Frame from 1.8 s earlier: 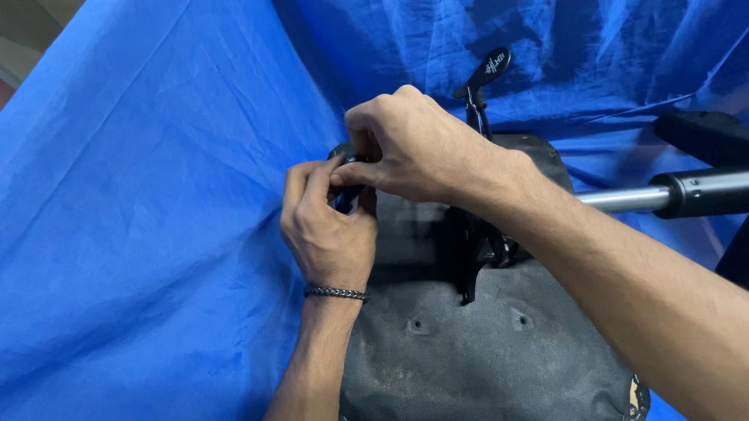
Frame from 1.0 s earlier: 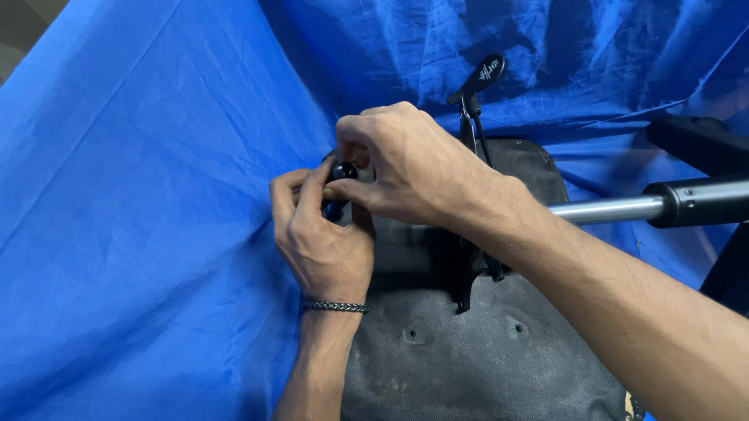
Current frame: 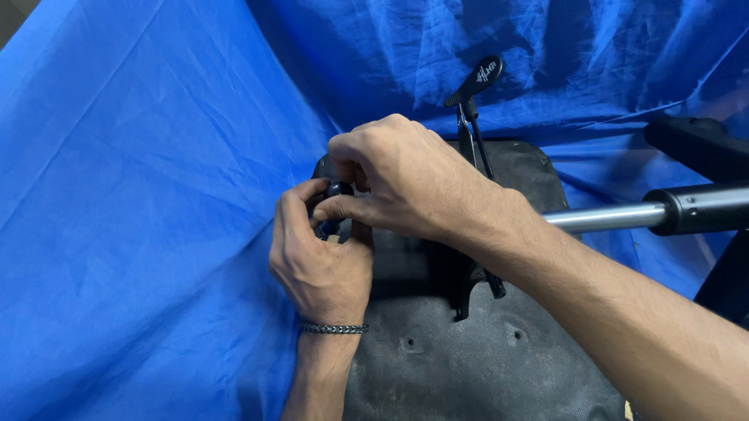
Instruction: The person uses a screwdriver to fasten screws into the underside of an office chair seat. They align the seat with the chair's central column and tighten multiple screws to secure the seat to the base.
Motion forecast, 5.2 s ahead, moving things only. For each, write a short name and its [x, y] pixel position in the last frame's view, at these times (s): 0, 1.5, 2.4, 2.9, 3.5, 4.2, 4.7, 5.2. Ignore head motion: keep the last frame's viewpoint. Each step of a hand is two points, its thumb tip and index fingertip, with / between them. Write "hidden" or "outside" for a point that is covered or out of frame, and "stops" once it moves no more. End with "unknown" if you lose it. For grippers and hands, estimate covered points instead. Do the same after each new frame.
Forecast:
left hand: [361, 197]/[324, 186] [333, 217]/[308, 182] [340, 197]/[320, 178] [344, 196]/[312, 177] [355, 196]/[307, 169] [339, 197]/[318, 179] [355, 196]/[310, 176] [343, 198]/[304, 170]
right hand: [328, 218]/[360, 187] [325, 212]/[322, 175] [323, 209]/[337, 182] [328, 203]/[331, 174] [322, 205]/[340, 180] [320, 206]/[334, 176] stops

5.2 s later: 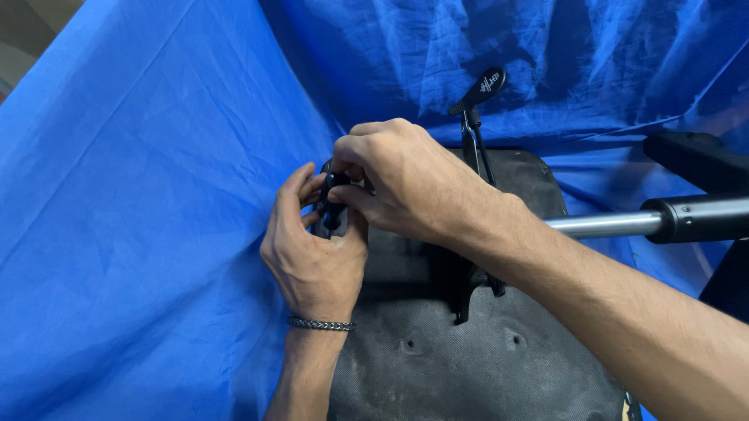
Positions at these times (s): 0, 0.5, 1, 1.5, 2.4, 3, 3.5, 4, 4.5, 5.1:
screwdriver with black and blue handle: [331, 210] [331, 215] [331, 215] [332, 212] [335, 212] [333, 222] [336, 229] [337, 227] [334, 230] [346, 219]
left hand: [353, 196]/[317, 168] [354, 203]/[319, 167] [354, 201]/[327, 172] [356, 196]/[318, 185] [359, 196]/[328, 185] [351, 214]/[332, 198] [352, 232]/[335, 216] [337, 244]/[333, 247] [321, 261]/[329, 249] [328, 254]/[327, 249]
right hand: [334, 198]/[343, 176] [334, 202]/[341, 175] [340, 204]/[340, 178] [354, 201]/[336, 176] [343, 204]/[361, 183] [335, 212]/[345, 175] [331, 213]/[357, 202] [327, 206]/[365, 190] [357, 212]/[345, 193] [353, 218]/[354, 185]

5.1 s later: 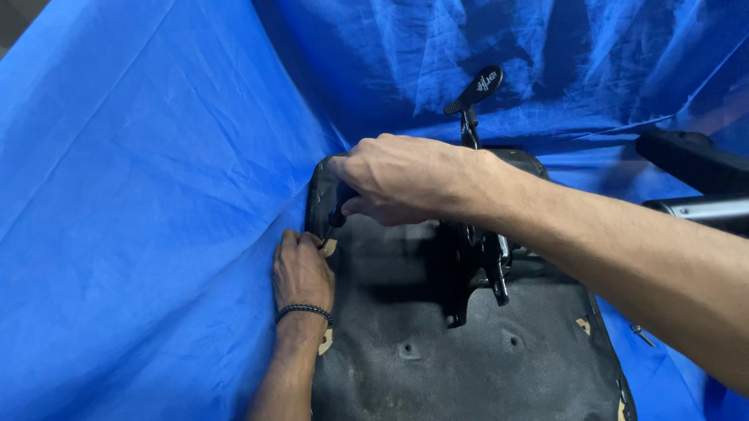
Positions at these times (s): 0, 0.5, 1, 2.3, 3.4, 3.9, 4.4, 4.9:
screwdriver with black and blue handle: [338, 215] [321, 215] [325, 231] [344, 227] [331, 235] [331, 237] [329, 235] [336, 239]
right hand: [345, 215]/[346, 180] [312, 218]/[352, 205] [335, 215]/[317, 197] [350, 237]/[338, 197] [339, 225]/[363, 216] [335, 223]/[364, 215] [336, 227]/[364, 217] [345, 234]/[373, 216]

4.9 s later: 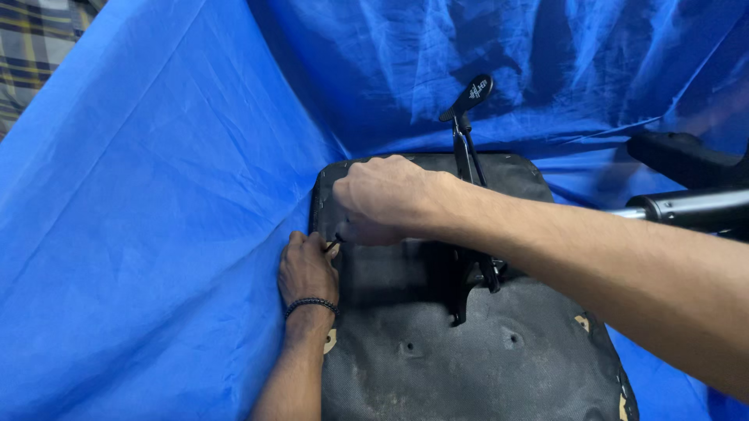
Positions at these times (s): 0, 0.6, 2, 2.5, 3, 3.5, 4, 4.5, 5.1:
screwdriver with black and blue handle: [339, 235] [446, 116] [557, 291] [569, 290] [597, 265] [587, 257] [589, 252] [589, 277] [540, 299]
left hand: [328, 250]/[323, 250] [344, 260]/[324, 240] [440, 323]/[419, 303] [501, 325]/[483, 323] [561, 344]/[544, 286] [566, 366]/[546, 288] [560, 374]/[546, 289] [560, 378]/[546, 294] [548, 326]/[531, 315]
right hand: [348, 230]/[374, 214] [502, 153]/[521, 96] [580, 319]/[583, 297] [580, 316]/[585, 306] [600, 289]/[611, 279] [587, 271]/[598, 265] [593, 270]/[601, 256] [586, 293]/[594, 276] [545, 329]/[538, 313]

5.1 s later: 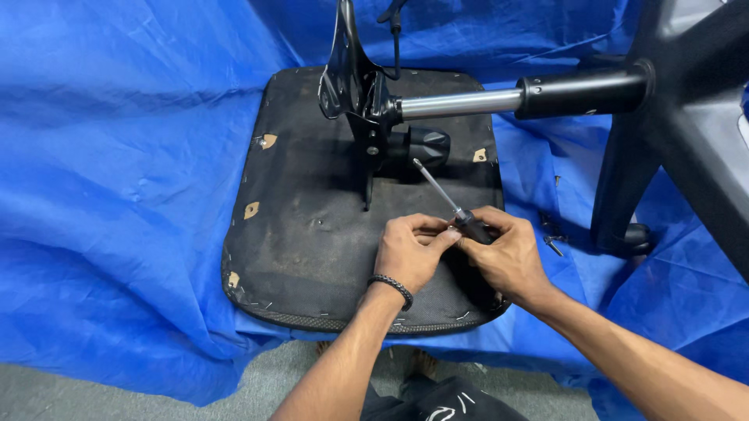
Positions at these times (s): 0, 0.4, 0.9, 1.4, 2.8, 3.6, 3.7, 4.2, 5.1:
screwdriver with black and blue handle: [459, 214] [446, 229] [442, 233] [430, 238] [378, 262] [251, 291] [246, 290] [226, 296] [152, 292]
small silver screw: [452, 228] [438, 235] [423, 238] [392, 253] [266, 252] [228, 288] [226, 293] stops
left hand: [454, 233]/[446, 226] [439, 234]/[438, 231] [427, 240]/[424, 240] [396, 256]/[392, 250] [274, 254]/[268, 241] [223, 283]/[232, 272] [223, 288]/[233, 275] [232, 297]/[236, 282] [233, 296]/[239, 282]
right hand: [458, 241]/[457, 228] [450, 253]/[447, 231] [440, 257]/[444, 248] [434, 262]/[439, 260] [396, 292]/[404, 262] [265, 306]/[274, 272] [259, 306]/[266, 271] [242, 312]/[244, 277] [146, 316]/[154, 257]

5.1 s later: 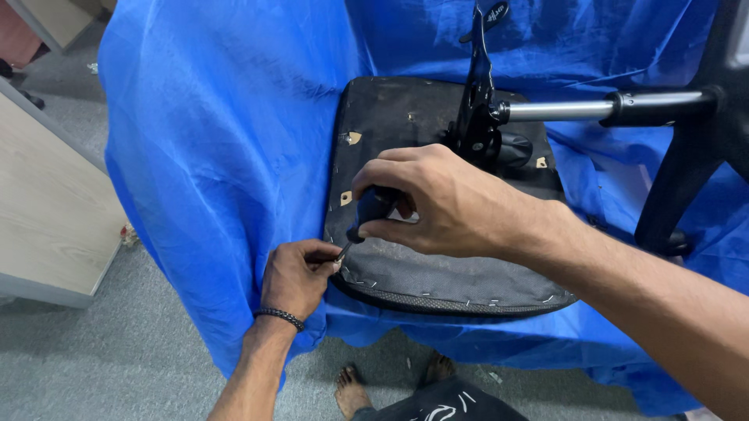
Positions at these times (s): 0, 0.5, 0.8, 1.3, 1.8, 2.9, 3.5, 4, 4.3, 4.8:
screwdriver with black and blue handle: [364, 222] [359, 228] [352, 220] [361, 232] [365, 228] [360, 225] [364, 231] [357, 232] [349, 228] [349, 235]
left hand: [336, 265]/[340, 253] [342, 263]/[337, 253] [342, 265]/[339, 254] [346, 265]/[345, 254] [367, 251]/[358, 247] [358, 240]/[359, 234] [353, 251]/[352, 243] [368, 252]/[350, 226] [353, 243]/[352, 221] [362, 249]/[348, 224]
right hand: [365, 240]/[361, 195] [343, 214]/[373, 192] [380, 209]/[375, 183] [354, 218]/[414, 211] [360, 221]/[358, 177] [387, 225]/[357, 181] [369, 226]/[363, 174] [367, 225]/[374, 185] [362, 222]/[355, 165] [349, 241]/[352, 181]

